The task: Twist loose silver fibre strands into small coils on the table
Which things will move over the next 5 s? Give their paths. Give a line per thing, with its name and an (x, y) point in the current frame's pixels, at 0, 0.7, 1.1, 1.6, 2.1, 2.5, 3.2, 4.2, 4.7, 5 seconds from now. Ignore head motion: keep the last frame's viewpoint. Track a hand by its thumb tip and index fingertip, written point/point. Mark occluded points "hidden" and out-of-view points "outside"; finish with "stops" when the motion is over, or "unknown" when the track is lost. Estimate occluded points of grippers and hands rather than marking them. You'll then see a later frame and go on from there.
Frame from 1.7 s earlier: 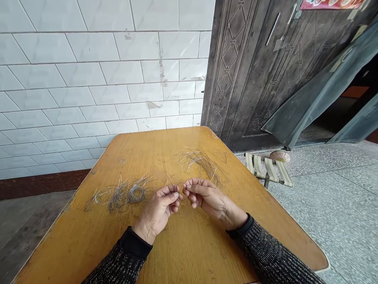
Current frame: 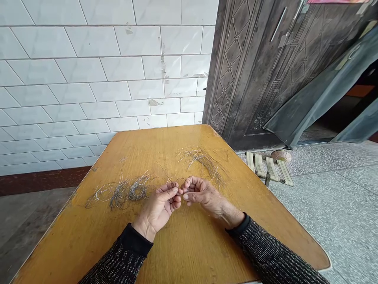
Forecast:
thin silver fibre strand: (181, 187) (182, 188) (184, 191) (182, 194) (183, 194) (183, 194) (184, 192) stops
left hand: (179, 189)/(177, 187) (181, 191)/(179, 189) (184, 194)/(187, 197) (183, 199)/(183, 205) (186, 200)/(185, 205) (186, 198)/(186, 205) (184, 191)/(184, 195) (185, 194)/(185, 200) (183, 191)/(182, 197) (182, 190)/(180, 195)
right hand: (183, 198)/(186, 190) (188, 190)/(188, 188) (184, 186)/(188, 190) (188, 191)/(178, 184) (186, 192)/(184, 188) (186, 192)/(183, 187) (189, 187)/(184, 185) (187, 191)/(182, 189) (184, 190)/(184, 183) (186, 187)/(185, 185)

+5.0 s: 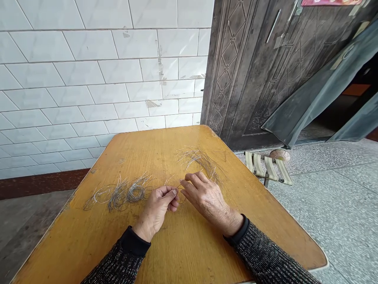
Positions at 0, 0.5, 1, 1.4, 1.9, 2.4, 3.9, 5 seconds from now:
right hand: (183, 188)/(183, 186) (184, 187)/(184, 186) (187, 185)/(187, 189) (183, 196)/(184, 197) (187, 189)/(185, 189) (186, 191)/(185, 191) (187, 187)/(185, 190) (185, 192)/(182, 190)

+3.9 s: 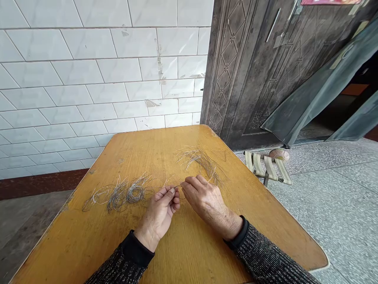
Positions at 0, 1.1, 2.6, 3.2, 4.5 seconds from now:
right hand: (187, 187)/(185, 190) (185, 192)/(182, 190) (185, 178)/(187, 189) (183, 181)/(185, 191) (189, 178)/(181, 180)

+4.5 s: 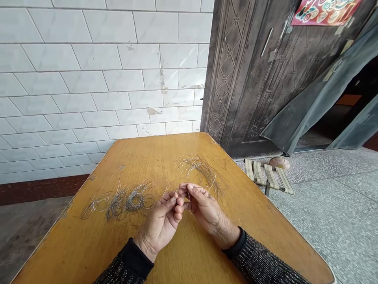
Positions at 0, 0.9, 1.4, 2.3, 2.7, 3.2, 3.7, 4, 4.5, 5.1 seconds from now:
thin silver fibre strand: (184, 198) (181, 198) (180, 197) (176, 198) (174, 196) (177, 195) (177, 190) (174, 190) (175, 193) (178, 196)
right hand: (190, 186)/(182, 188) (188, 187)/(183, 191) (184, 190)/(181, 194) (182, 194)/(177, 197) (179, 196)/(174, 193) (181, 193)/(176, 192) (181, 188)/(175, 185) (179, 187)/(174, 185) (179, 189)/(176, 191) (183, 190)/(180, 196)

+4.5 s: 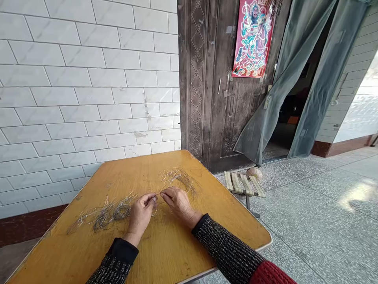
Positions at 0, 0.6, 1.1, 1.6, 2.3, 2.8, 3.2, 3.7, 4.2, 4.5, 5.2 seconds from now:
thin silver fibre strand: (158, 198) (160, 197) (155, 194) (157, 194) (157, 198) (156, 198) (156, 199) (157, 198) (161, 205) stops
left hand: (157, 198)/(157, 196) (156, 200)/(155, 199) (154, 200)/(152, 198) (155, 200)/(154, 199) (156, 199)/(155, 202) (152, 198)/(153, 202) (153, 201)/(153, 205) (156, 200)/(155, 204) (161, 205)/(159, 212) (161, 205)/(159, 211) (158, 204)/(156, 210)
right hand: (162, 194)/(160, 197) (163, 191)/(162, 199) (161, 199)/(158, 198) (163, 195)/(162, 199) (161, 198)/(160, 208) (162, 194)/(160, 203) (162, 198)/(161, 208) (164, 193)/(163, 197) (169, 197)/(164, 194) (168, 197)/(168, 197) (169, 196)/(166, 198)

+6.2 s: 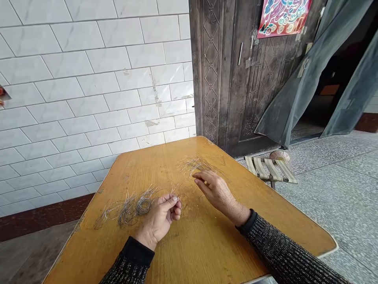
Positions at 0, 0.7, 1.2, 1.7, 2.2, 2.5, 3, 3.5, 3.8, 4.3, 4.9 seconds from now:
left hand: (180, 199)/(177, 202) (184, 202)/(182, 208) (183, 200)/(180, 205) (178, 195)/(179, 197) (179, 196)/(177, 198) (177, 194)/(176, 196) (176, 195)/(175, 194) (182, 205)/(187, 209) (182, 202)/(185, 206) (178, 193)/(178, 193) (180, 197)/(178, 200)
right hand: (196, 180)/(192, 179) (193, 189)/(191, 192) (194, 188)/(193, 192) (182, 193)/(186, 202) (184, 193)/(189, 202) (184, 192)/(188, 201) (185, 193)/(189, 200) (184, 194)/(189, 202) (185, 193)/(190, 200) (185, 192)/(187, 199) (184, 193)/(190, 201)

